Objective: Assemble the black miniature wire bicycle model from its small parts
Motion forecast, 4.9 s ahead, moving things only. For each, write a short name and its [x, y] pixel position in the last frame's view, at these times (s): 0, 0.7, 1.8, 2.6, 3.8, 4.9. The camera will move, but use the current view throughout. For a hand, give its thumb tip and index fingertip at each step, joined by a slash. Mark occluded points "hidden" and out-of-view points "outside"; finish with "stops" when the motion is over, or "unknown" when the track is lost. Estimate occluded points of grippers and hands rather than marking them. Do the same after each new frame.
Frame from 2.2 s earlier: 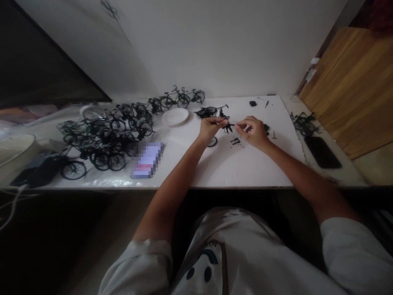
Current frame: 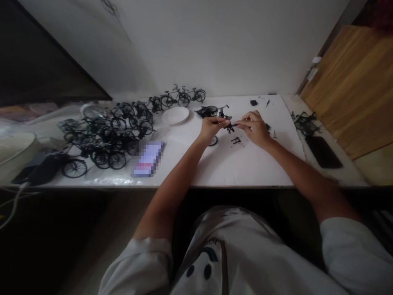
small silver screwdriver: [241, 125] [242, 124] [242, 124] [242, 166] [242, 167] [237, 163]
right hand: [236, 125]/[233, 125] [236, 123]/[235, 125] [236, 123]/[237, 127] [238, 123]/[238, 127] [240, 169]/[238, 159] [238, 168]/[238, 160]

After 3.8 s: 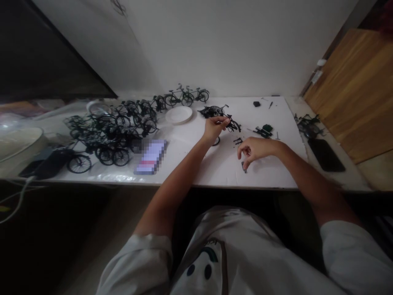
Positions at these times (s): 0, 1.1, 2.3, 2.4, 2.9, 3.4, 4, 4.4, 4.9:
small silver screwdriver: [244, 167] [239, 164] [251, 117] [251, 117] [252, 123] [251, 125] [251, 126] stops
right hand: [242, 170]/[240, 159] [240, 169]/[240, 160] [248, 117]/[243, 116] [248, 118]/[242, 117] [244, 122]/[242, 122] [244, 122]/[242, 124] [245, 124]/[241, 126] [243, 125]/[240, 128] [238, 127]/[239, 123]

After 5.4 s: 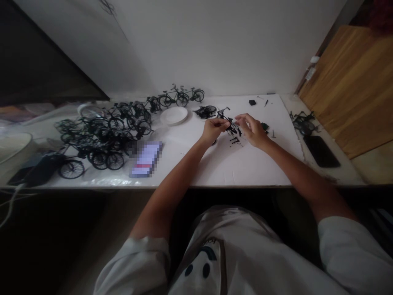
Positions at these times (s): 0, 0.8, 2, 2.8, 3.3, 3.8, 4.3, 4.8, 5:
black miniature bicycle model, partly assembled: [230, 125] [230, 125] [231, 123] [233, 121] [233, 117] stops
small silver screwdriver: [244, 125] [243, 129] [243, 130] [245, 129] [245, 129] [250, 121] [253, 121] [255, 121] [251, 124]
tiny black pedal piece: hidden hidden hidden hidden hidden hidden [251, 129] [245, 116] [239, 119]
right hand: [239, 121]/[235, 120] [234, 130]/[232, 125] [235, 130]/[233, 115] [236, 129]/[232, 115] [236, 129]/[230, 117] [243, 121]/[242, 122] [248, 130]/[249, 131] [245, 117]/[244, 117] [240, 120]/[239, 120]

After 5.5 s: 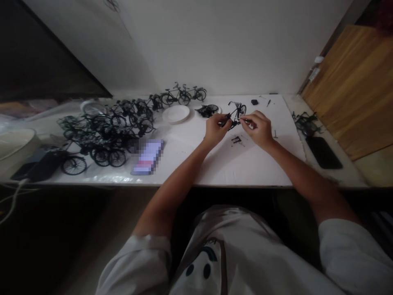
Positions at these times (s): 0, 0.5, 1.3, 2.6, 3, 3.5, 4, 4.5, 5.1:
right hand: [241, 120]/[240, 119] [241, 120]/[239, 120] [240, 121]/[239, 121] [239, 122]/[237, 123] [240, 122]/[239, 123] [240, 122]/[239, 123] [238, 122]/[238, 125] [242, 118]/[249, 129] [241, 123]/[242, 125]

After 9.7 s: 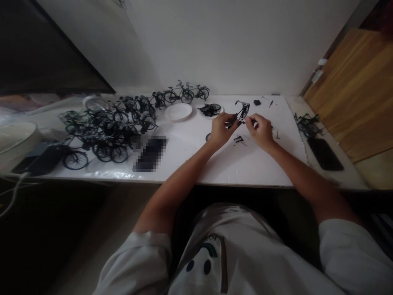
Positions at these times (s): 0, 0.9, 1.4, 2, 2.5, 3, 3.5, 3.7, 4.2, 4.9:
black miniature bicycle model, partly assembled: [241, 115] [238, 116] [239, 114] [239, 113] [239, 112] [239, 112] [240, 113] [240, 112] [234, 111] [227, 104]
left hand: [237, 121]/[237, 118] [235, 122]/[235, 121] [236, 121]/[234, 120] [235, 121]/[236, 118] [238, 118]/[236, 116] [237, 120]/[237, 117] [239, 121]/[237, 118] [238, 121]/[237, 118] [230, 114]/[227, 114] [222, 111]/[221, 111]
right hand: [246, 118]/[248, 125] [241, 124]/[243, 124] [243, 123]/[242, 126] [242, 119]/[241, 132] [241, 121]/[240, 124] [243, 120]/[238, 130] [245, 115]/[240, 132] [244, 115]/[240, 131] [244, 121]/[244, 126] [246, 133]/[246, 131]

